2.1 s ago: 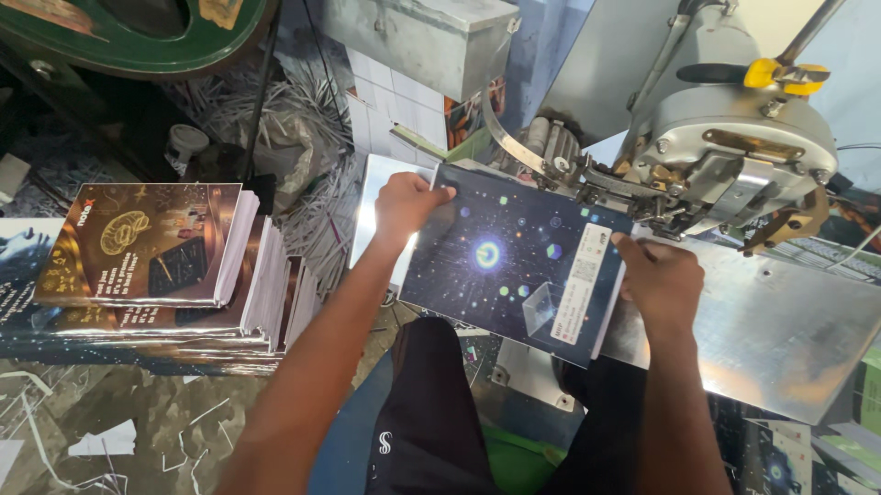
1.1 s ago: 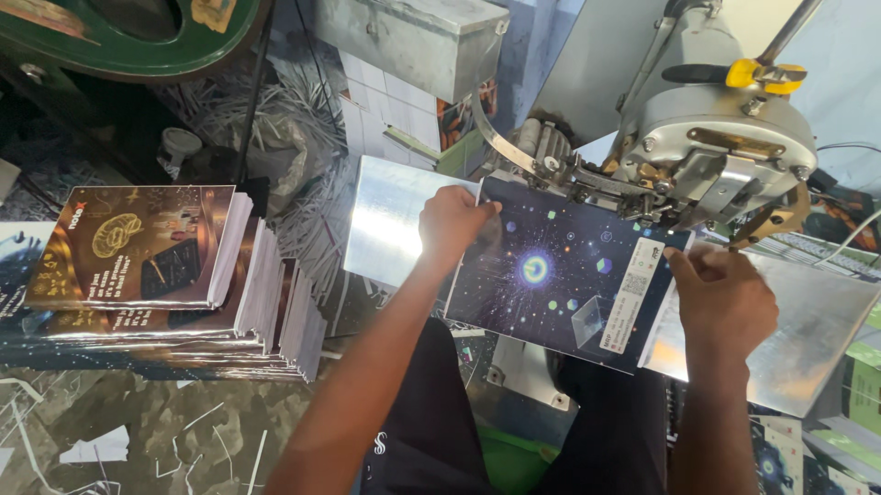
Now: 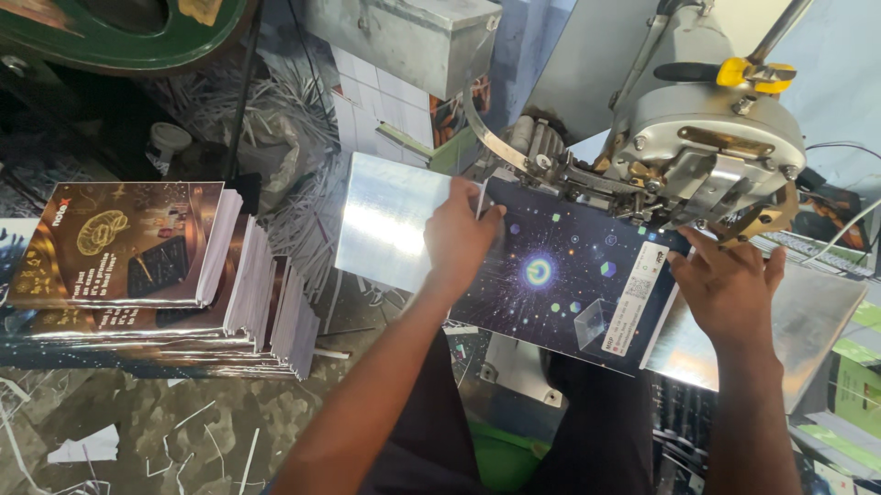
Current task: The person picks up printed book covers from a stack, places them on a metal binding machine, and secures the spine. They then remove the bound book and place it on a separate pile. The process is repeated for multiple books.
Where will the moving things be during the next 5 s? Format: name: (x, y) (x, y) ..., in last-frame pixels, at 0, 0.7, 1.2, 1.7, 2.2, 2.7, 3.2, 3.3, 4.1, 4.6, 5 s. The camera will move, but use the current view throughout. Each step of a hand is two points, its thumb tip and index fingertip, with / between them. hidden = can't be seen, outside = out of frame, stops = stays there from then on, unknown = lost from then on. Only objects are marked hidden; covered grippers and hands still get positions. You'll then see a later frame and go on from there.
dark blue space-themed notebook: (564, 276) (608, 288) (632, 295) (649, 308) (695, 318) (710, 321) (716, 328) (718, 326) (782, 336) outside outside
left hand: (501, 208)/(476, 195) (545, 223)/(539, 201) (565, 229)/(560, 208) (584, 241)/(579, 217) (609, 265)/(621, 228) (614, 265)/(627, 234) (619, 271)/(632, 238) (620, 269)/(633, 238) (698, 352)/(695, 305) outside outside
right hand: (673, 264)/(682, 236) (726, 275)/(738, 255) (749, 282)/(761, 257) (731, 277)/(747, 253) (667, 262)/(684, 233) (678, 263)/(694, 240) (684, 267)/(700, 242) (687, 267)/(701, 241) (815, 329)/(844, 263) outside outside

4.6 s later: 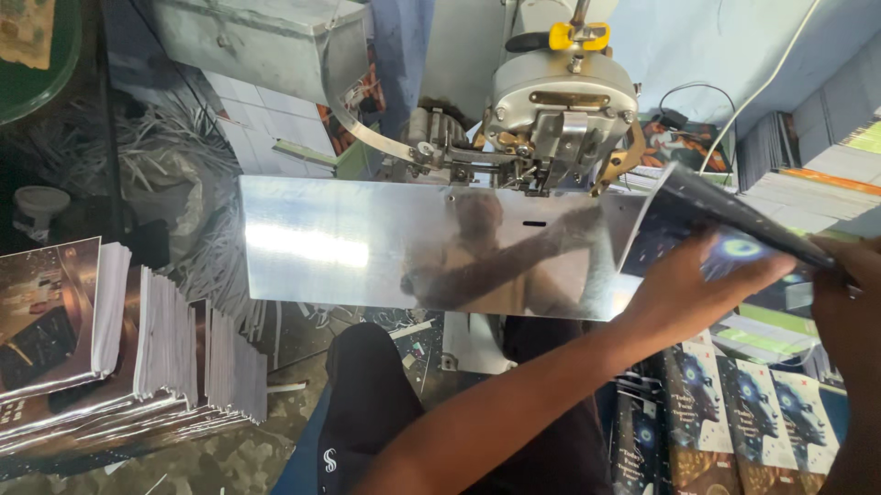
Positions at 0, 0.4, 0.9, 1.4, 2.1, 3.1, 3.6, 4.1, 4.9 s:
dark blue space-themed notebook: (730, 245) (791, 185) (715, 249) (699, 251) (725, 249) (822, 427) (747, 419) (691, 386) (691, 386)
left hand: (777, 271)/(759, 251) (764, 220)/(770, 230) (652, 254)/(653, 253) (623, 226)/(627, 229) (636, 250)/(633, 257) (570, 262)/(574, 252) (567, 262)/(570, 250) (549, 264)/(550, 245) (363, 220)/(347, 196)
right hand: (819, 261)/(814, 249) (804, 313)/(804, 282) (703, 333)/(759, 315) (688, 357)/(685, 345) (703, 336)/(711, 315) (814, 463)/(810, 446) (769, 462)/(750, 460) (795, 387)/(819, 383) (557, 266)/(554, 238)

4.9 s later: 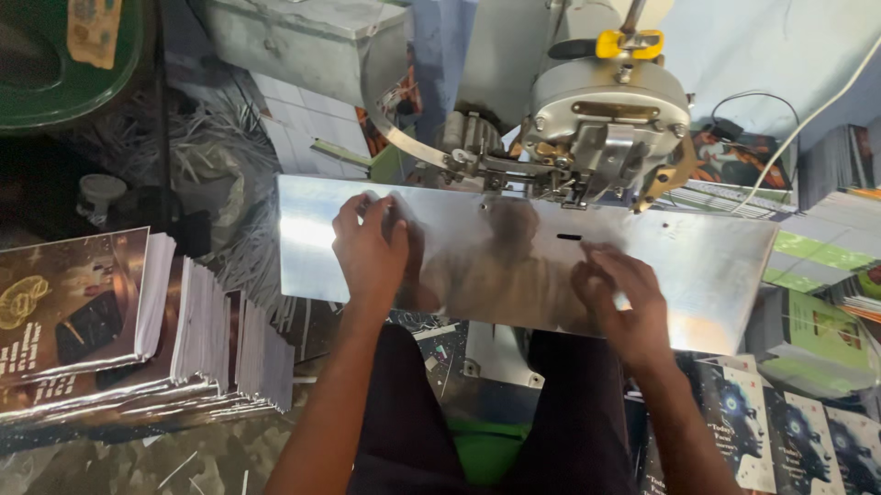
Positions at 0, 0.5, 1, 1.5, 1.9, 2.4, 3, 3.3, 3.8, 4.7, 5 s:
brown notebook with golden brain cover: (58, 305) (58, 305) (58, 305) (58, 305) (58, 305) (46, 301) (53, 301) (56, 302) (57, 313) (63, 313) (81, 315)
left hand: (402, 225)/(387, 200) (362, 227)/(347, 200) (351, 231)/(356, 211) (350, 247)/(345, 220) (254, 279)/(238, 255) (157, 355)/(109, 313) (138, 360)/(136, 318) (142, 358)/(137, 322) (146, 369)/(138, 334) (160, 364)/(150, 332) (173, 358)/(161, 328)
right hand: (598, 284)/(596, 255) (469, 242)/(460, 214) (383, 220)/(381, 173) (375, 212)/(384, 177) (373, 214)/(380, 180) (370, 212)/(378, 177) (376, 209)/(383, 174) (375, 209)/(383, 173) (377, 209)/(384, 172) (378, 206)/(384, 170) (358, 218)/(360, 181)

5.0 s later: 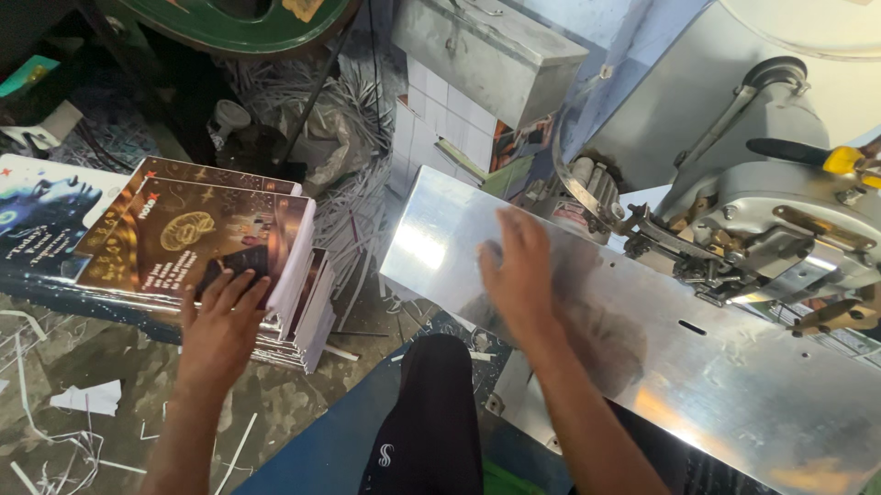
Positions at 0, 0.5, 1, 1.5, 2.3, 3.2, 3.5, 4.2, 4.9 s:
brown notebook with golden brain cover: (207, 245) (225, 269) (245, 288) (267, 299) (338, 281) (369, 255) (360, 259) (343, 234) (459, 240)
left hand: (262, 309)/(263, 278) (311, 329)/(307, 298) (323, 353)/(323, 319) (329, 345)/(311, 323) (285, 232)/(274, 193) (277, 282)/(283, 255) (283, 287)/(282, 263) (245, 244)/(239, 224) (378, 156)/(382, 149)
right hand: (483, 242)/(499, 209) (346, 304)/(344, 312) (336, 314)/(329, 324) (350, 323)/(345, 311) (424, 313)/(416, 288) (462, 301)/(452, 279) (461, 301)/(453, 274) (442, 334)/(434, 319) (544, 249)/(536, 240)

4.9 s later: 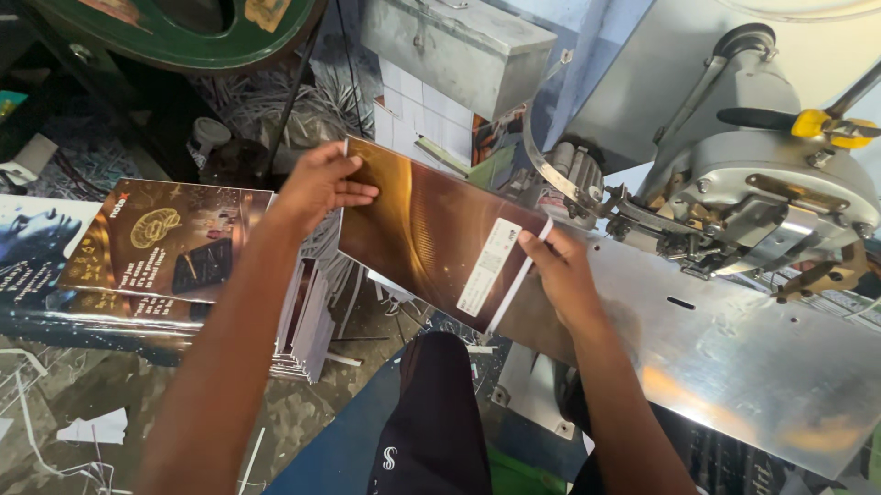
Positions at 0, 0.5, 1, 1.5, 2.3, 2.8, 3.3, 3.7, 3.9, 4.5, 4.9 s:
brown notebook with golden brain cover: (438, 234) (463, 255) (486, 270) (533, 295) (593, 304) (597, 306) (597, 308) (641, 329) (655, 335) (667, 346) (691, 355)
left hand: (354, 158)/(359, 151) (395, 181)/(390, 184) (420, 192)/(409, 200) (468, 212)/(454, 222) (526, 227)/(506, 234) (528, 228)/(510, 235) (531, 227)/(509, 237) (573, 247)/(548, 251) (588, 252)/(563, 258) (597, 261)/(571, 262) (625, 271)/(592, 284)
right hand: (524, 237)/(516, 229) (548, 244)/(556, 272) (577, 255)/(585, 287) (635, 281)/(647, 310) (702, 301)/(754, 286) (703, 307)/(727, 271) (708, 310)/(729, 275) (759, 331)/(784, 304) (775, 341)/(801, 311) (788, 347)/(815, 320) (764, 331)/(773, 312)

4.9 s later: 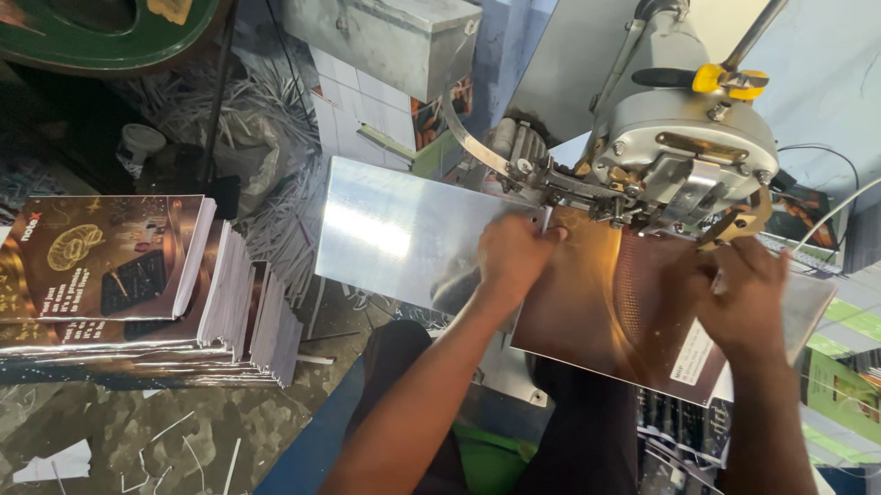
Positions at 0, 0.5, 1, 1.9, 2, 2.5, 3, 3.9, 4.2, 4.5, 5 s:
brown notebook with golden brain cover: (630, 305) (676, 316) (693, 321) (699, 326) (709, 328) (787, 331) outside (786, 363) (800, 363) (815, 356) outside
left hand: (564, 233)/(536, 249) (601, 247)/(572, 260) (616, 254)/(586, 266) (636, 283)/(594, 295) (653, 297)/(609, 311) (813, 367)/(807, 346) outside (708, 309)/(714, 317) (729, 328)/(714, 327) (736, 319)/(721, 324) (636, 283)/(630, 290)
right hand: (693, 275)/(700, 256) (659, 255)/(666, 236) (674, 263)/(685, 244) (722, 305)/(735, 249) (733, 309)/(747, 252) (829, 366)/(841, 331) outside (786, 466)/(792, 438) (785, 461)/(793, 440) (794, 458)/(805, 439) outside

